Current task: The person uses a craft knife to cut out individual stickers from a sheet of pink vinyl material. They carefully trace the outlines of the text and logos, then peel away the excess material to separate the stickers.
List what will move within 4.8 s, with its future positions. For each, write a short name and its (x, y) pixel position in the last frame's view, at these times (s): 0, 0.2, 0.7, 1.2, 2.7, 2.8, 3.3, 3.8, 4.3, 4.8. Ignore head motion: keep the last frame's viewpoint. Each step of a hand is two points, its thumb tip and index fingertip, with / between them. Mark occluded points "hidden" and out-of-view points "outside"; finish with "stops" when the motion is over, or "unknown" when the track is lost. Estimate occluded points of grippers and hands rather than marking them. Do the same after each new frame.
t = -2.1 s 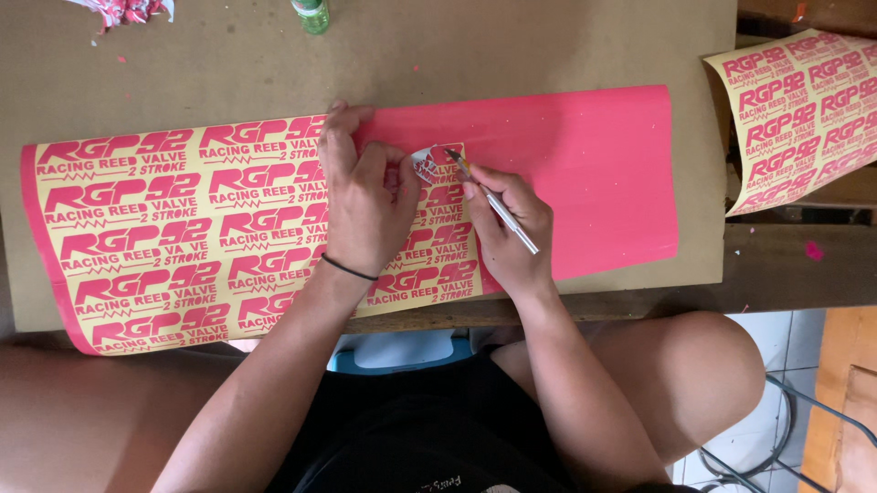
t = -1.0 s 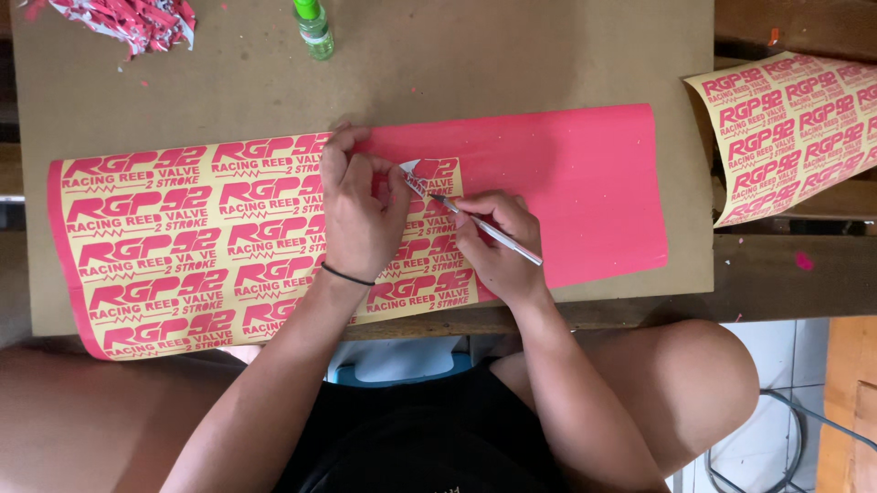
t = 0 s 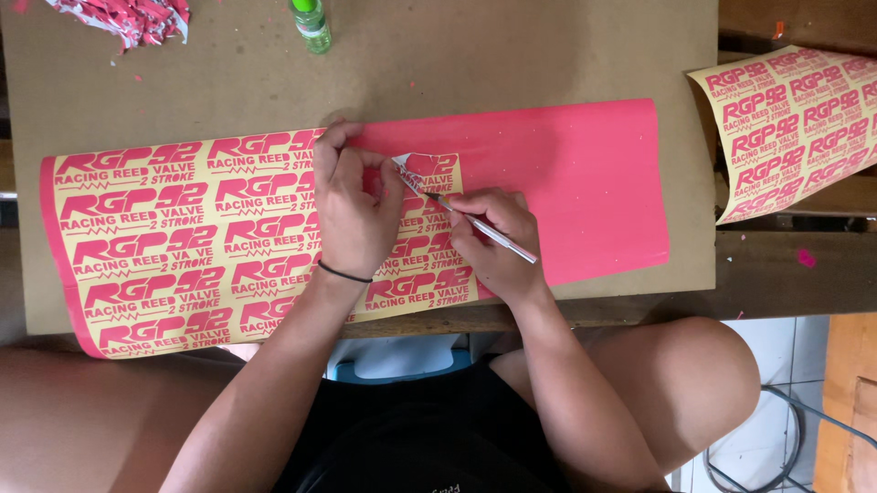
strip of excess vinyl: (410, 173) (409, 172) (404, 171) (397, 169) stops
left hand: (382, 164)/(380, 170) (382, 164)/(379, 168) (374, 161)/(372, 168) (366, 156)/(368, 161) stops

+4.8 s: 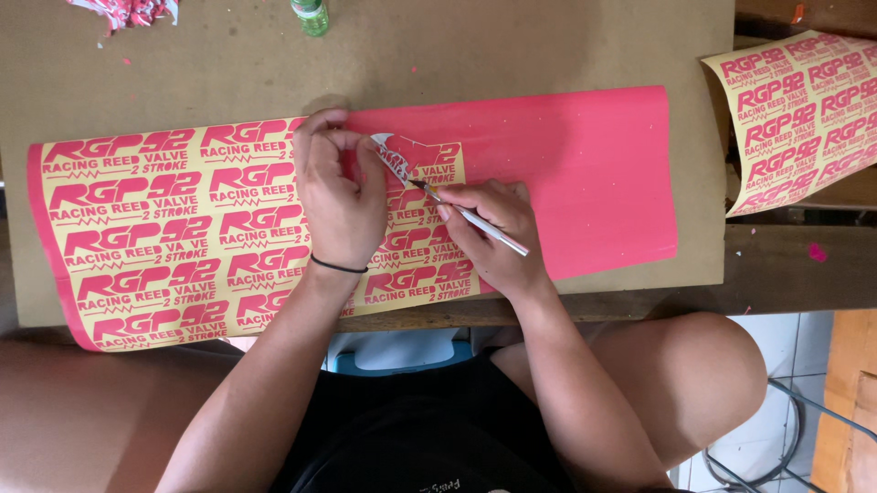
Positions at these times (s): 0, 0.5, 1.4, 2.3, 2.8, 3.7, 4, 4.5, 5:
silver craft knife: (476, 220) (475, 220) (521, 199) (464, 229) (463, 230) (445, 235) (445, 233) (449, 232) (436, 237)
strip of excess vinyl: (392, 157) (390, 159) (386, 175) (373, 170) stops
left hand: (361, 143)/(361, 149) (356, 143)/(356, 150) (352, 169)/(351, 176) (339, 170)/(341, 174) (345, 170)/(347, 176) (344, 170)/(346, 178) (343, 169)/(343, 174) stops
right hand: (443, 209)/(437, 196) (442, 211)/(438, 196) (481, 178)/(480, 157) (430, 212)/(428, 201) (434, 209)/(431, 200) (420, 209)/(406, 183) (422, 204)/(408, 181) (426, 205)/(415, 180) (411, 211)/(402, 190)

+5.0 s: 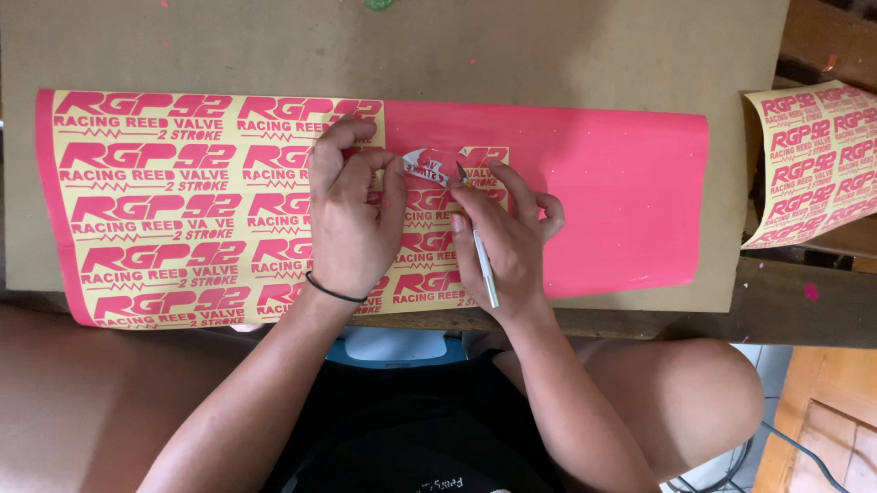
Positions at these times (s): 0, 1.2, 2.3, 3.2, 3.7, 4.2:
silver craft knife: (480, 244) (509, 230) (495, 239) (510, 239) (493, 237) (499, 238)
right hand: (457, 214)/(449, 191) (486, 199)/(492, 198) (466, 222)/(466, 200) (483, 220)/(484, 211) (465, 215)/(465, 200) (474, 214)/(476, 200)

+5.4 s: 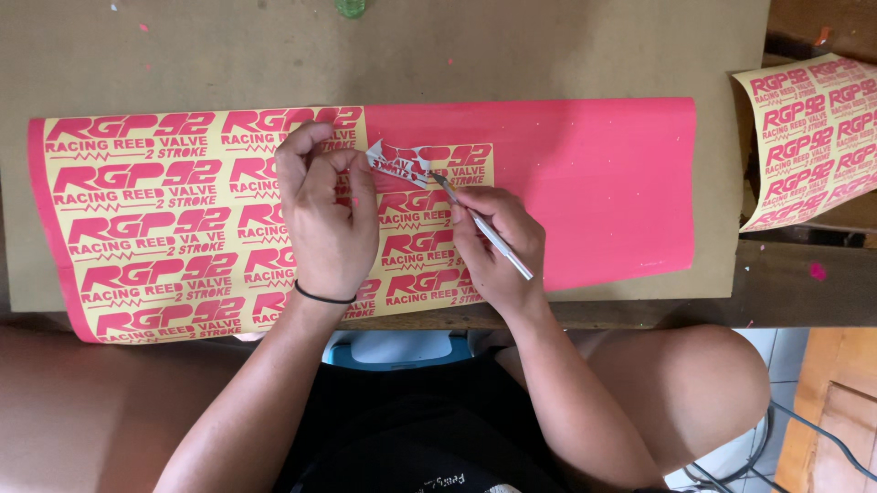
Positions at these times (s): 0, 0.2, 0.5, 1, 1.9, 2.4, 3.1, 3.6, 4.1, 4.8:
silver craft knife: (488, 230) (490, 229) (490, 230) (489, 232) (512, 227) (502, 250) (498, 251) (502, 254) (499, 252) (485, 249)
strip of excess vinyl: (397, 164) (397, 164) (395, 164) (389, 162) (415, 158) (416, 161) (415, 163) (413, 167) (411, 165) (405, 166)
long pink vinyl sticker sheet: (371, 212) (371, 212) (371, 212) (371, 212) (397, 216) stops
right hand: (461, 209)/(460, 198) (462, 208)/(462, 197) (461, 208)/(462, 197) (460, 211)/(458, 199) (481, 203)/(482, 175) (471, 218)/(473, 212) (474, 216)/(475, 210) (477, 220)/(478, 217) (481, 216)/(476, 190) (461, 210)/(458, 185)

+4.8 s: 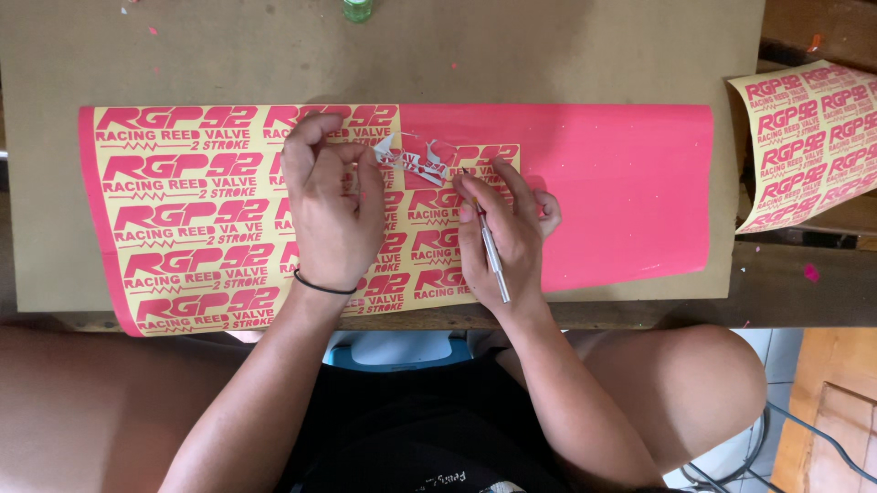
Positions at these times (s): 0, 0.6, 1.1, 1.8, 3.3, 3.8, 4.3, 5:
silver craft knife: (488, 241) (499, 240) (498, 236) (498, 236) (490, 209) (505, 218) (497, 216) (499, 211)
strip of excess vinyl: (412, 160) (405, 160) (405, 160) (399, 160) (392, 157) stops
left hand: (362, 154)/(363, 159) (355, 150)/(357, 159) (348, 148)/(351, 158) (338, 147)/(345, 155) (333, 144)/(340, 155) stops
right hand: (466, 203)/(463, 180) (468, 216)/(476, 194) (469, 214)/(468, 201) (470, 211)/(469, 200) (469, 196)/(471, 174) (478, 197)/(481, 180) (473, 198)/(475, 186) (475, 197)/(475, 178)

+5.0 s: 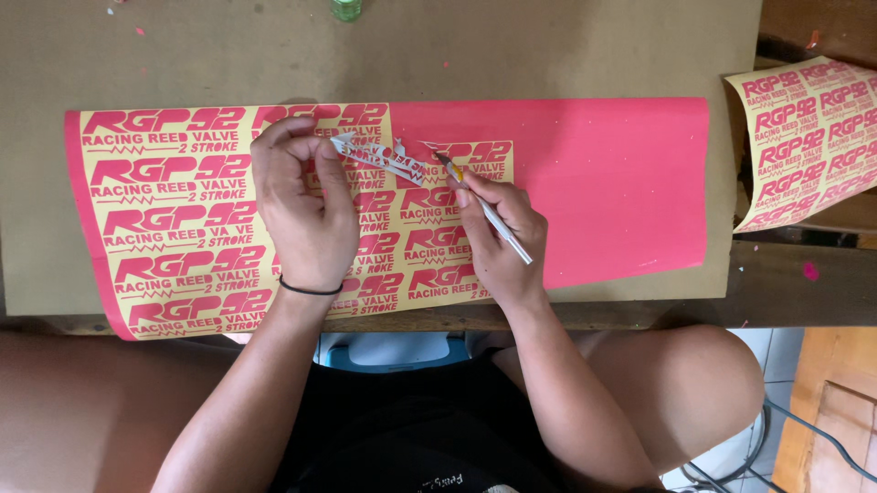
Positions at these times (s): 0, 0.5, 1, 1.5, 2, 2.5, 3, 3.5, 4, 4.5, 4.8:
silver craft knife: (491, 212) (494, 224) (485, 221) (485, 225) (476, 223) (479, 222) (479, 223) (475, 222) (472, 221) (470, 217) (478, 215)
strip of excess vinyl: (380, 157) (381, 157) (378, 158) (367, 156) (362, 152) (362, 154) (354, 152) (345, 149) (325, 147) (297, 138) (286, 134)
left hand: (318, 144)/(327, 156) (319, 143)/(327, 155) (314, 144)/(323, 156) (302, 144)/(311, 153) (295, 143)/(303, 151) (290, 142)/(299, 150) (282, 141)/(291, 148) (268, 143)/(278, 147) (254, 146)/(265, 143) (230, 150)/(241, 143) (228, 151)/(239, 148)
right hand: (466, 198)/(467, 179) (461, 205)/(461, 192) (460, 204)/(459, 189) (456, 211)/(454, 195) (448, 209)/(446, 194) (451, 208)/(448, 195) (452, 211)/(447, 197) (449, 209)/(443, 195) (445, 210)/(439, 194) (445, 207)/(439, 191) (454, 202)/(447, 187)

